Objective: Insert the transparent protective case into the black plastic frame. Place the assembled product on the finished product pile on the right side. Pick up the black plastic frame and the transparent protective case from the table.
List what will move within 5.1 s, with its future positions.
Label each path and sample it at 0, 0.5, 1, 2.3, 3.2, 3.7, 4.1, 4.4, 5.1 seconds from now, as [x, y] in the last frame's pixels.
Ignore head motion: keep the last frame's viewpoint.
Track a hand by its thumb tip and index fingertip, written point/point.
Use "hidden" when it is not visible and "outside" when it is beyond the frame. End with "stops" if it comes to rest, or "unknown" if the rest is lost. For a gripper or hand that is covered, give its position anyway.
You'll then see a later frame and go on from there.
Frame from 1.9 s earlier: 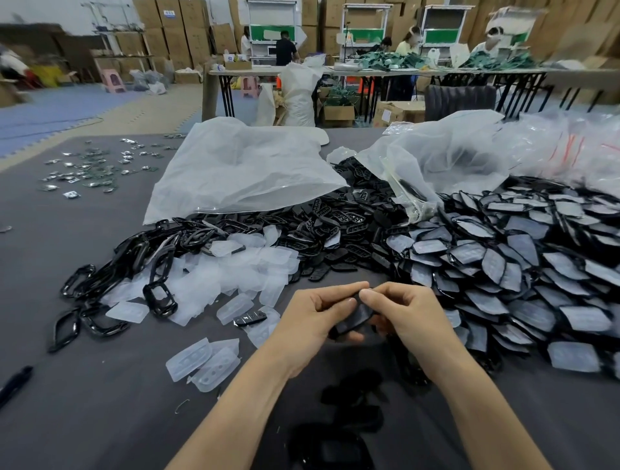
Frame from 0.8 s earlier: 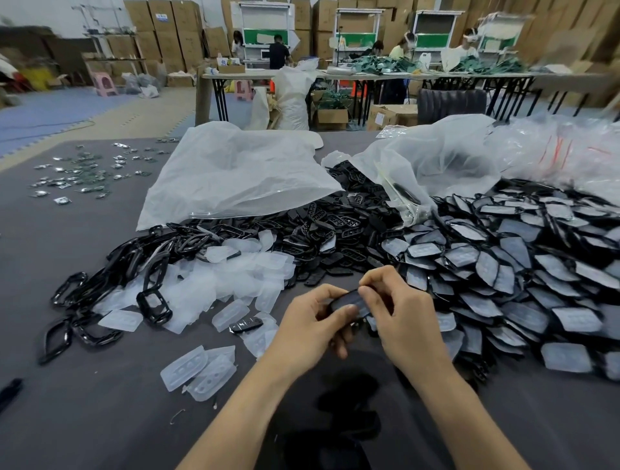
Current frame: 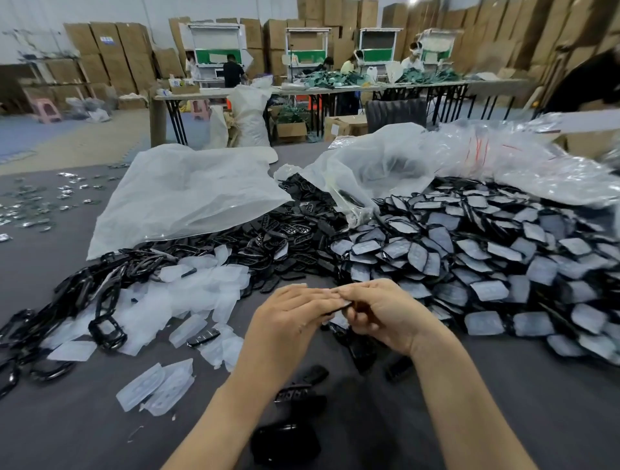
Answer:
black frame with translucent insert: [341, 306] [420, 223] hidden hidden hidden hidden hidden hidden hidden
glossy black plastic frame: hidden hidden hidden hidden [281, 303] [276, 294] stops
small black button panel: [202, 337] hidden hidden hidden [294, 292] [291, 295] [290, 295] [288, 296] [293, 292]
left hand: [332, 313]/[341, 302] [293, 290]/[308, 263] [223, 328]/[223, 331] [186, 248]/[176, 254] [272, 303]/[288, 291] [275, 296]/[282, 293] [271, 295]/[278, 297] [269, 293]/[276, 294] [276, 311]/[276, 277]
right hand: [337, 294]/[325, 302] [428, 222]/[434, 225] [358, 245]/[366, 248] [291, 300]/[289, 303] [303, 291]/[307, 287] [304, 290]/[307, 293] [300, 296]/[302, 290] [298, 297]/[299, 288] [297, 295]/[295, 279]

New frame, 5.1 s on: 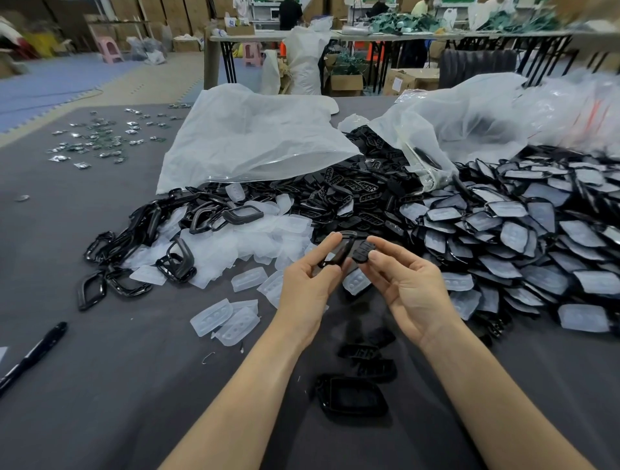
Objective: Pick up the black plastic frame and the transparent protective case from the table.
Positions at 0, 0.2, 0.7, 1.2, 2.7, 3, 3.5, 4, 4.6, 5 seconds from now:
glossy black plastic frame: [339, 251] [339, 251] [345, 249] [348, 247] [360, 261] [358, 261] [358, 263] [360, 265] [350, 266] [294, 239]
small black button panel: [362, 252] [360, 253] [364, 252] [362, 253] [369, 261] [361, 265] [360, 266] [362, 268] [350, 266] [295, 241]
left hand: [339, 269]/[342, 235] [342, 266]/[343, 235] [345, 269]/[345, 232] [346, 267]/[347, 235] [354, 260]/[355, 253] [350, 260]/[350, 255] [350, 257]/[355, 252] [352, 257]/[359, 254] [347, 257]/[364, 269] [296, 238]/[309, 235]
right hand: [368, 256]/[366, 239] [368, 257]/[364, 244] [369, 257]/[368, 241] [369, 257]/[367, 240] [373, 259]/[366, 253] [365, 257]/[359, 257] [360, 267]/[357, 264] [361, 267]/[358, 262] [360, 273]/[354, 267] [371, 259]/[357, 248]

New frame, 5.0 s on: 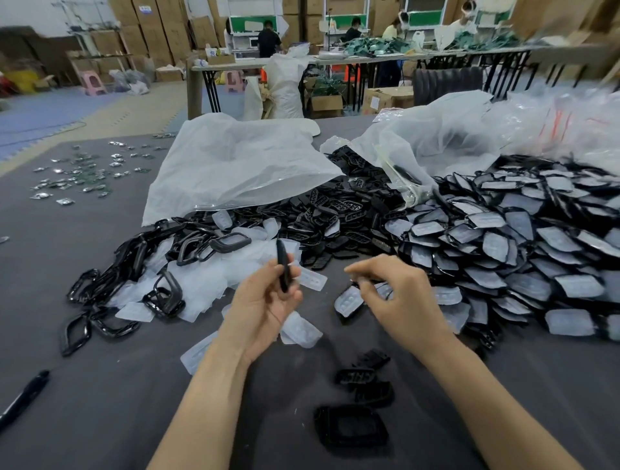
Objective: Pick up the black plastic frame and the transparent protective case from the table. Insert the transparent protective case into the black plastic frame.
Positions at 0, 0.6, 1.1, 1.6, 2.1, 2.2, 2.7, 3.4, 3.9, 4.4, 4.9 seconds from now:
glossy black plastic frame: [283, 265] [276, 265] [317, 271] [319, 271] [328, 276] [326, 275] [323, 274] [302, 275] [310, 275] [316, 272] [326, 282]
small black button panel: [284, 266] [277, 267] [318, 271] [319, 270] [328, 276] [326, 275] [323, 274] [303, 274] [311, 274] [316, 272] [326, 282]
translucent protective case: [311, 279] [314, 263] [360, 260] [356, 269] [359, 271] [361, 271] [355, 279] [342, 273] [317, 308] [326, 296] [374, 266]
left hand: [285, 263]/[298, 260] [276, 264]/[288, 256] [318, 274]/[323, 264] [319, 274]/[326, 268] [325, 281]/[330, 267] [323, 279]/[329, 265] [323, 279]/[324, 269] [306, 276]/[302, 266] [314, 278]/[325, 260] [320, 273]/[325, 255] [328, 283]/[321, 269]
right hand: [360, 279]/[345, 269] [321, 260]/[323, 267] [358, 267]/[370, 261] [355, 264]/[364, 261] [362, 260]/[361, 256] [367, 259]/[367, 256] [363, 266]/[367, 261] [350, 277]/[359, 271] [325, 309]/[333, 300] [339, 295]/[345, 291] [384, 258]/[389, 252]

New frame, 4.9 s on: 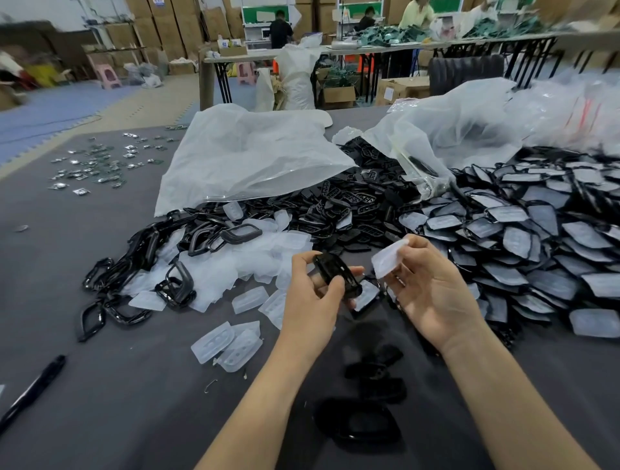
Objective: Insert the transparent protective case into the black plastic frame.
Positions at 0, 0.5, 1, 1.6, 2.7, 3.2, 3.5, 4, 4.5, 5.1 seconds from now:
glossy black plastic frame: [337, 275] [360, 284] [366, 279] [362, 291] [356, 287] [357, 286] [358, 284] [361, 288] [366, 278] [375, 275]
small black button panel: [337, 275] hidden hidden hidden hidden hidden hidden hidden hidden [375, 275]
translucent protective case: [388, 259] [362, 283] [365, 281] [363, 292] [357, 289] [359, 287] [359, 285] [361, 289] hidden hidden
left hand: [339, 276]/[333, 262] [361, 278]/[370, 274] [367, 282]/[374, 273] [355, 279]/[378, 281] [343, 268]/[363, 278] [348, 275]/[364, 280] [347, 272]/[362, 279] [352, 273]/[367, 276] [360, 280]/[375, 266] [365, 278]/[378, 255]
right hand: [399, 251]/[404, 245] [359, 268]/[364, 264] [364, 265]/[376, 253] [364, 278]/[362, 271] [364, 280]/[359, 271] [364, 270]/[360, 271] [363, 264]/[360, 270] [364, 274]/[361, 272] [375, 254]/[370, 269] [391, 245]/[401, 269]

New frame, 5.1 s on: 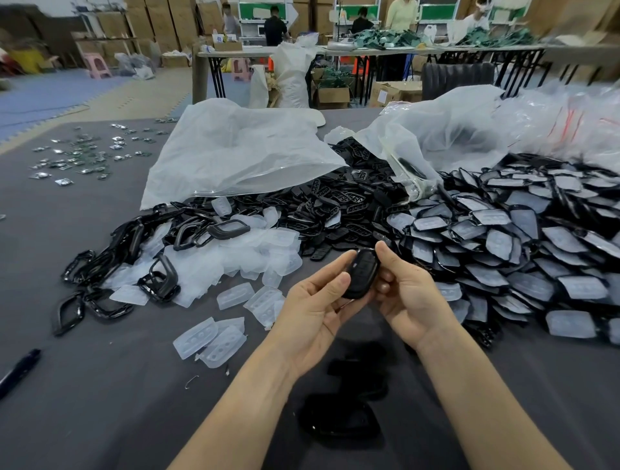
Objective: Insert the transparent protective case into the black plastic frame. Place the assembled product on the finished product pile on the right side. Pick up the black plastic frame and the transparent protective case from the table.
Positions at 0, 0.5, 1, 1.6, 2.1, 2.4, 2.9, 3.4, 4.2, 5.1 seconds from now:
glossy black plastic frame: [360, 273] [362, 267] [353, 260] [395, 291] [458, 209] [500, 181] hidden hidden hidden hidden
small black button panel: [360, 273] [362, 267] [353, 259] hidden hidden hidden hidden hidden hidden hidden
translucent protective case: hidden hidden hidden [395, 289] [459, 207] [501, 179] hidden hidden hidden hidden
left hand: [351, 277]/[364, 254] [350, 281]/[354, 255] [337, 265]/[336, 249] [387, 306]/[394, 290] [327, 264]/[340, 257] [307, 259]/[328, 262] [274, 274]/[278, 268] [294, 278]/[299, 268] [295, 272]/[295, 273] [216, 234]/[215, 235]
right hand: [377, 244]/[386, 268] [384, 241]/[396, 265] [374, 241]/[378, 259] [398, 276]/[393, 261] [477, 193]/[471, 193] [508, 191]/[503, 201] [382, 226]/[383, 215] [307, 299]/[305, 287] [310, 297]/[305, 288] [336, 280]/[332, 276]

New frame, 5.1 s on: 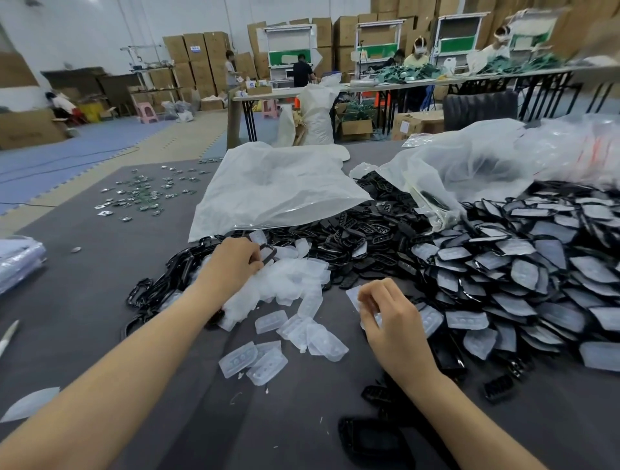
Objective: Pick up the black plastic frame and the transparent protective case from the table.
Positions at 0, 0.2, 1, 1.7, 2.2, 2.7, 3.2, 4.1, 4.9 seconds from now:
glossy black plastic frame: [263, 255] [285, 248] [335, 300] [359, 285] [367, 302] [368, 308] [369, 307] [373, 307] [374, 308]
translucent protective case: [356, 297] [358, 294] [436, 287] [439, 292] [441, 297] [437, 298] [435, 298] [421, 307] [418, 329]
small black button panel: hidden hidden hidden hidden [396, 294] [391, 298] [390, 298] [377, 308] [378, 311]
left hand: [255, 262]/[254, 263] [283, 250]/[288, 245] [332, 293]/[337, 279] [347, 289]/[350, 272] [357, 290]/[369, 292] [360, 292]/[370, 294] [359, 292]/[371, 293] [366, 299]/[368, 293] [370, 300]/[375, 293]
right hand: [365, 305]/[361, 301] [366, 299]/[363, 290] [436, 294]/[432, 275] [375, 261]/[378, 256] [400, 289]/[400, 287] [393, 292]/[395, 286] [393, 293]/[400, 294] [379, 309]/[375, 305] [383, 311]/[378, 305]

